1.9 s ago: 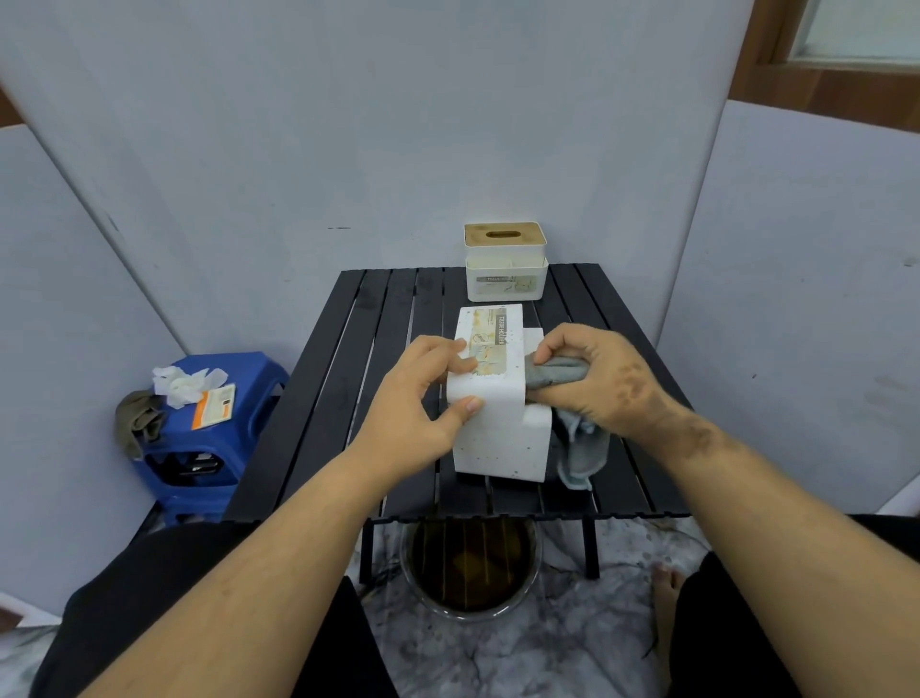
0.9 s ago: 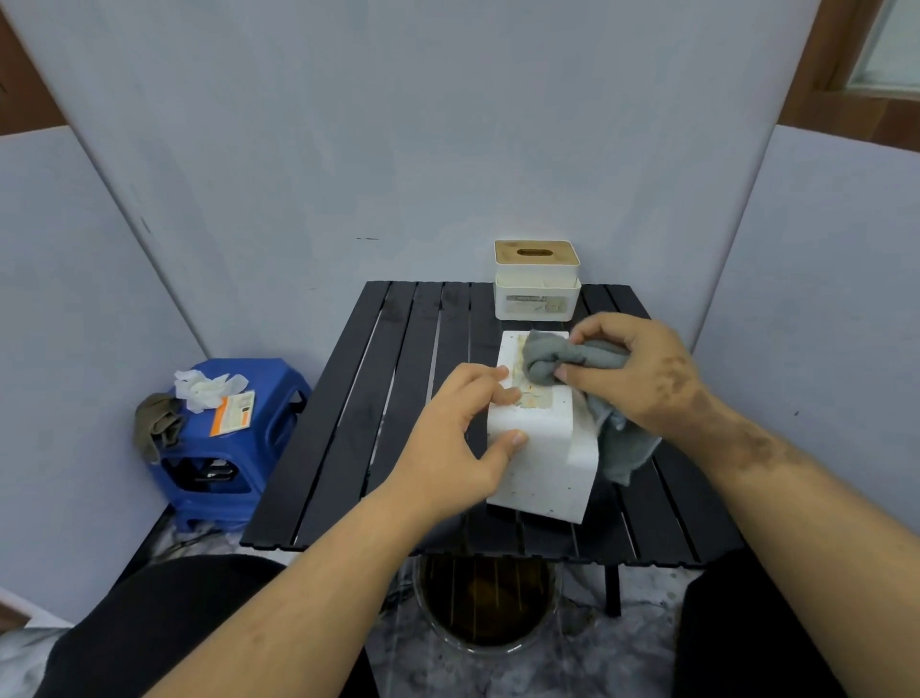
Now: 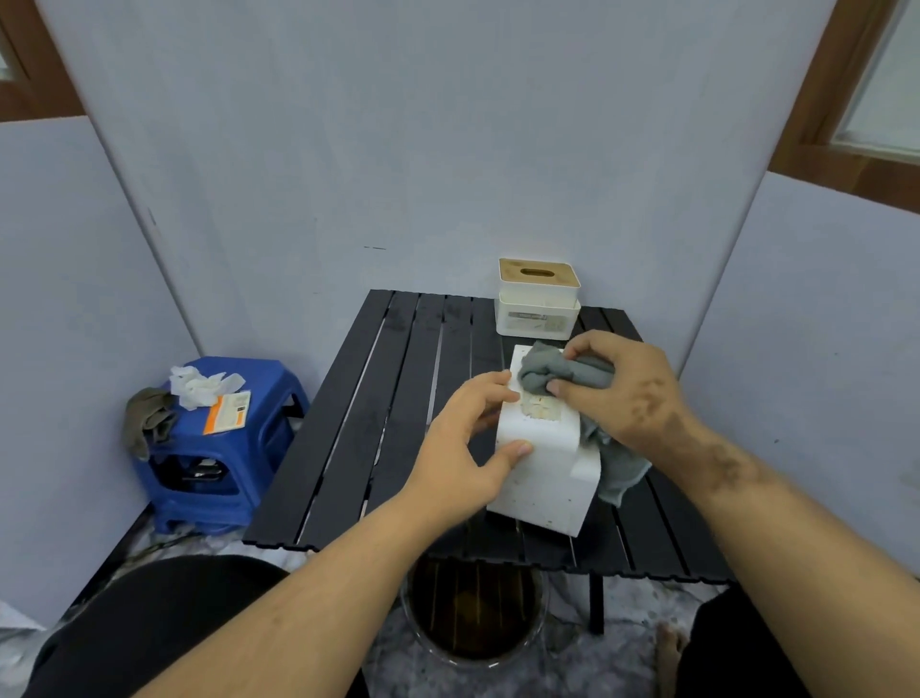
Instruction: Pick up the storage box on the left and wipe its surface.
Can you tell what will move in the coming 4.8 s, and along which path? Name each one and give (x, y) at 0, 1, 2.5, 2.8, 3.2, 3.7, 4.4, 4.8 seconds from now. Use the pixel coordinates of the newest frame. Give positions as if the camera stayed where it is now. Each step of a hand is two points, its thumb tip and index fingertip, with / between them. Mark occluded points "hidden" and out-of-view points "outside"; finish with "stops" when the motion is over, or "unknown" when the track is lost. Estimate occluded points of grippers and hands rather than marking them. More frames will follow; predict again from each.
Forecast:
white plastic storage box: (546, 440) (549, 447) (572, 429) (566, 430) (570, 431) (577, 432) stops
gray cleaning cloth: (589, 406) (596, 417) (616, 382) (597, 408) (608, 376) (619, 370) (603, 373) (634, 392)
left hand: (526, 441)/(518, 395) (529, 442)/(513, 396) (601, 452)/(544, 419) (605, 450)/(539, 420) (604, 454)/(539, 415) (611, 460)/(546, 426) stops
right hand: (552, 386)/(563, 367) (549, 407)/(556, 378) (578, 358)/(586, 342) (557, 407)/(561, 384) (573, 365)/(581, 347) (582, 345)/(591, 333) (567, 362)/(577, 346) (590, 362)/(602, 347)

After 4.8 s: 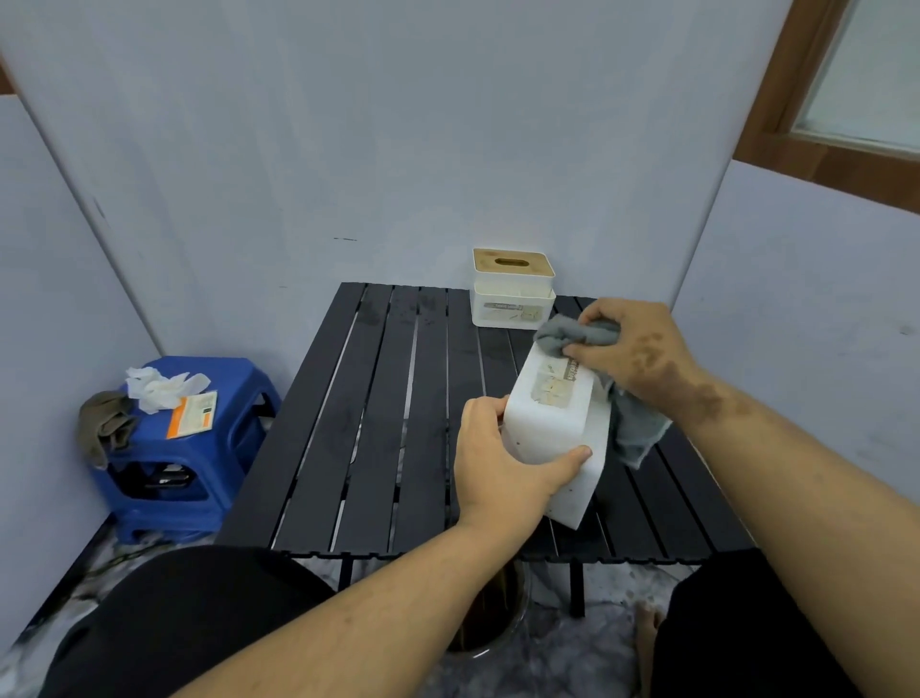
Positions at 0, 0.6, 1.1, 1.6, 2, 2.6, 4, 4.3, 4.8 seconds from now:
white plastic storage box: (556, 429) (555, 433) (548, 420) (566, 435) (566, 435) (566, 437) (539, 437) (535, 431) (531, 433)
gray cleaning cloth: (611, 380) (598, 385) (613, 452) (671, 463) (693, 479) (643, 455) (606, 418) (591, 412) (598, 411)
left hand: (589, 451)/(525, 416) (584, 454)/(524, 419) (584, 444)/(519, 412) (546, 458)/(506, 368) (503, 378)/(598, 367) (556, 421)/(606, 371) (512, 474)/(479, 402) stops
right hand: (567, 351)/(579, 336) (544, 354)/(556, 337) (575, 436)/(585, 414) (631, 422)/(656, 416) (647, 431)/(670, 427) (619, 448)/(634, 431) (581, 406)/(587, 386) (572, 405)/(556, 387) (585, 407)/(564, 393)

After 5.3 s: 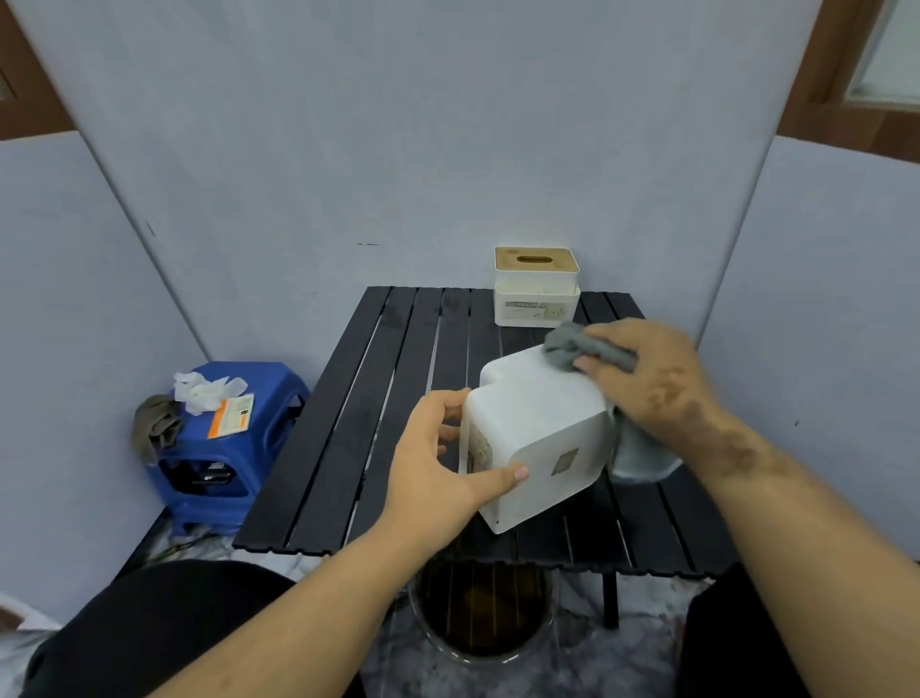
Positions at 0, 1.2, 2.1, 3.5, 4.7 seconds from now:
gray cleaning cloth: (615, 386) (543, 414) (559, 445) (539, 430) (682, 446)
left hand: (527, 475)/(483, 403) (532, 480)/(485, 409) (531, 477)/(494, 411) (536, 486)/(486, 409) (539, 472)/(484, 342)
right hand: (577, 356)/(569, 335) (511, 410)/(500, 380) (544, 448)/(523, 425) (520, 431)/(497, 418) (634, 386)/(632, 375)

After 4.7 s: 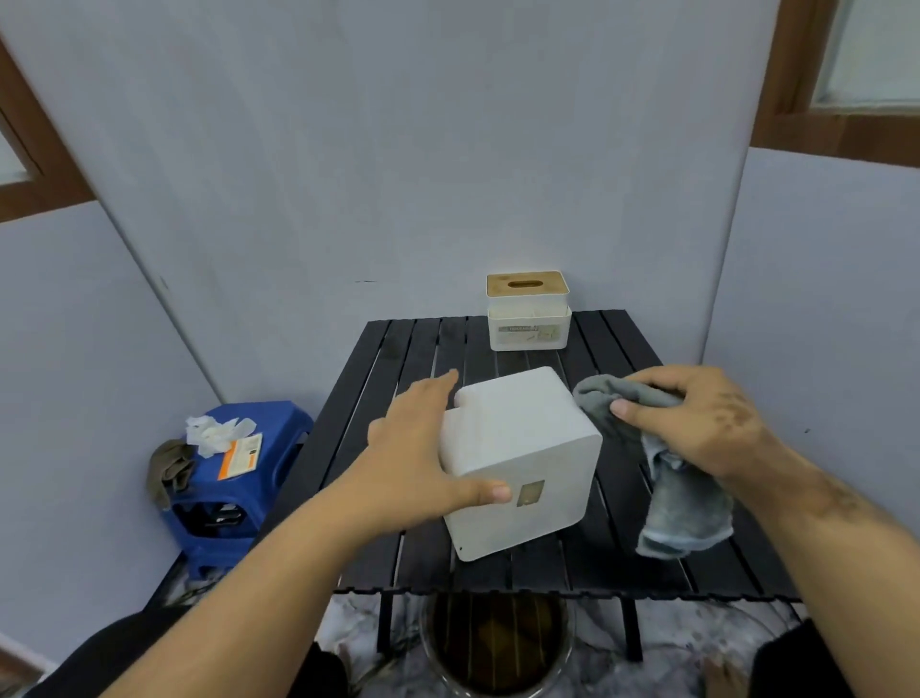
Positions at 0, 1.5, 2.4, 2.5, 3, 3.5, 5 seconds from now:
white plastic storage box: (517, 461) (506, 437) (510, 434) (517, 434) (515, 435) (518, 436) (506, 443)
gray cleaning cloth: (661, 461) (643, 413) (549, 443) (612, 413) (600, 414) (606, 411) (533, 418)
left hand: (515, 495)/(461, 370) (466, 483)/(444, 389) (500, 507)/(460, 408) (505, 510)/(460, 407) (518, 512)/(465, 411) (519, 523)/(465, 417) (518, 506)/(458, 422)
right hand: (611, 403)/(607, 392) (616, 403)/(603, 379) (540, 418)/(510, 393) (584, 383)/(572, 357) (569, 358)/(560, 339) (576, 352)/(570, 345) (545, 427)/(510, 401)

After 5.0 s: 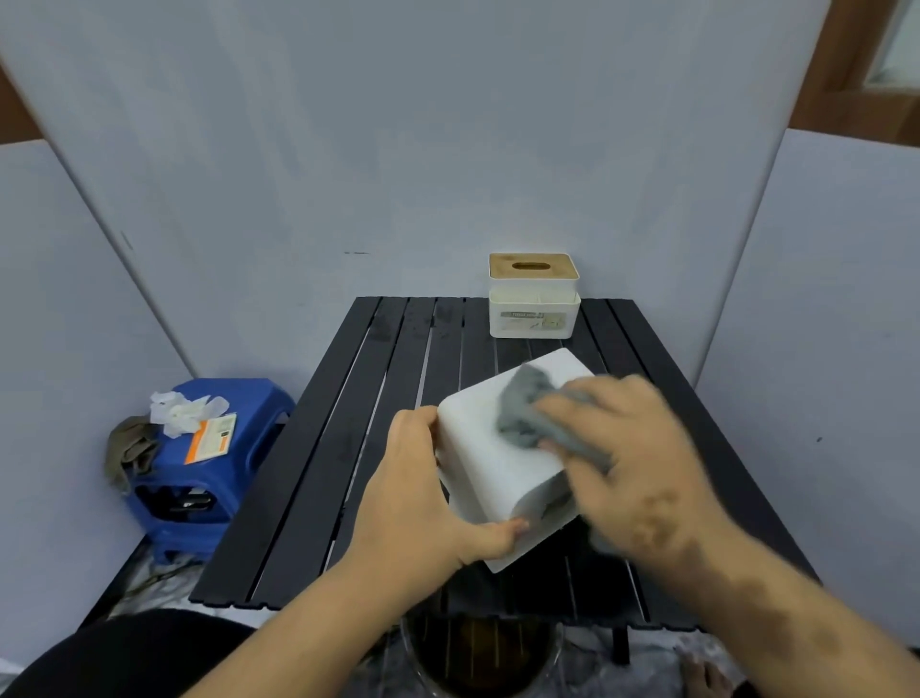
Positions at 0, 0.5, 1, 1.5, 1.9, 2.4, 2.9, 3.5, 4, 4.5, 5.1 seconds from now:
white plastic storage box: (520, 456) (522, 458) (522, 458) (523, 458) (531, 458) (536, 463) (540, 461) (550, 463) (558, 469) (583, 441) (515, 451)
gray cleaning cloth: (553, 429) (576, 437) (574, 441) (601, 425) (633, 412) (625, 403) (648, 423) (819, 506) (804, 515) (833, 500) (619, 460)
left hand: (533, 534)/(463, 427) (527, 532)/(460, 424) (530, 532)/(460, 424) (527, 533)/(460, 424) (526, 534)/(460, 421) (537, 554)/(471, 427) (522, 536)/(468, 422) (538, 517)/(448, 340) (651, 444)/(610, 352) (550, 475)/(542, 329) (493, 525)/(471, 379)
right hand: (567, 439)/(527, 407) (585, 448)/(553, 415) (588, 448)/(552, 418) (612, 436)/(578, 399) (631, 409)/(603, 379) (602, 374)/(590, 349) (603, 379)/(589, 360) (722, 480)/(712, 443) (704, 478)/(701, 455) (734, 465)/(728, 435) (585, 474)/(574, 437)

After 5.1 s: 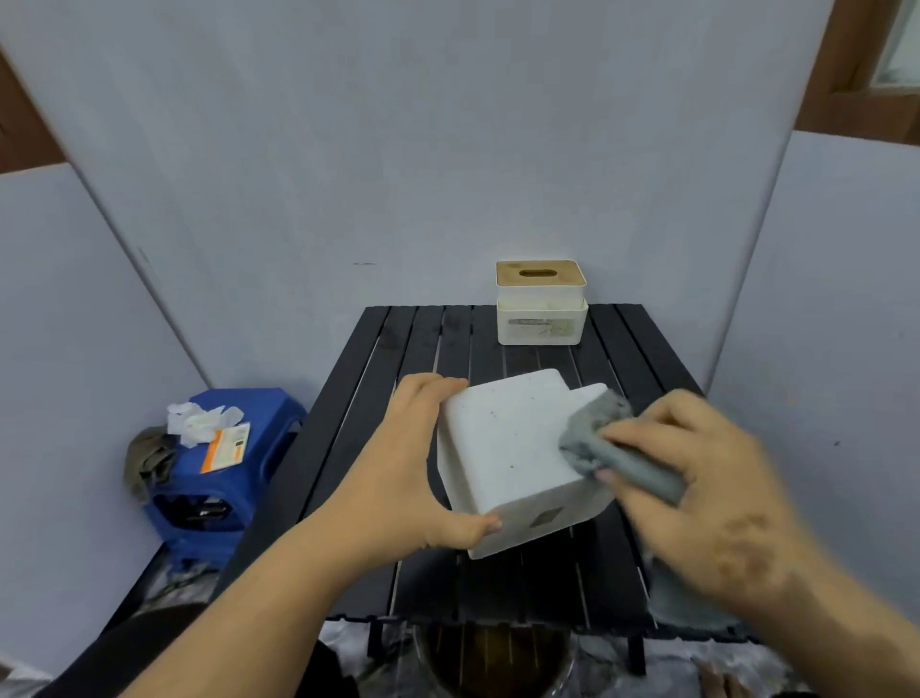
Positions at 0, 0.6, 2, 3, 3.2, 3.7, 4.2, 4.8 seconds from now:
white plastic storage box: (523, 459) (521, 452) (518, 466) (534, 465) (532, 469) (546, 460) (538, 460) (525, 462)
gray cleaning cloth: (627, 468) (517, 492) (532, 446) (612, 415) (535, 440) (521, 470) (518, 489) (586, 502)
left hand: (503, 533)/(478, 388) (513, 532)/(467, 415) (536, 552)/(477, 422) (555, 572)/(473, 397) (552, 575)/(485, 402) (546, 556)/(476, 391) (530, 531)/(470, 397) (533, 526)/(465, 394)
right hand: (593, 482)/(582, 445) (520, 482)/(474, 454) (509, 428)/(487, 402) (586, 384)/(579, 356) (531, 443)/(506, 414) (528, 482)/(490, 446) (530, 505)/(489, 470) (577, 467)/(540, 437)

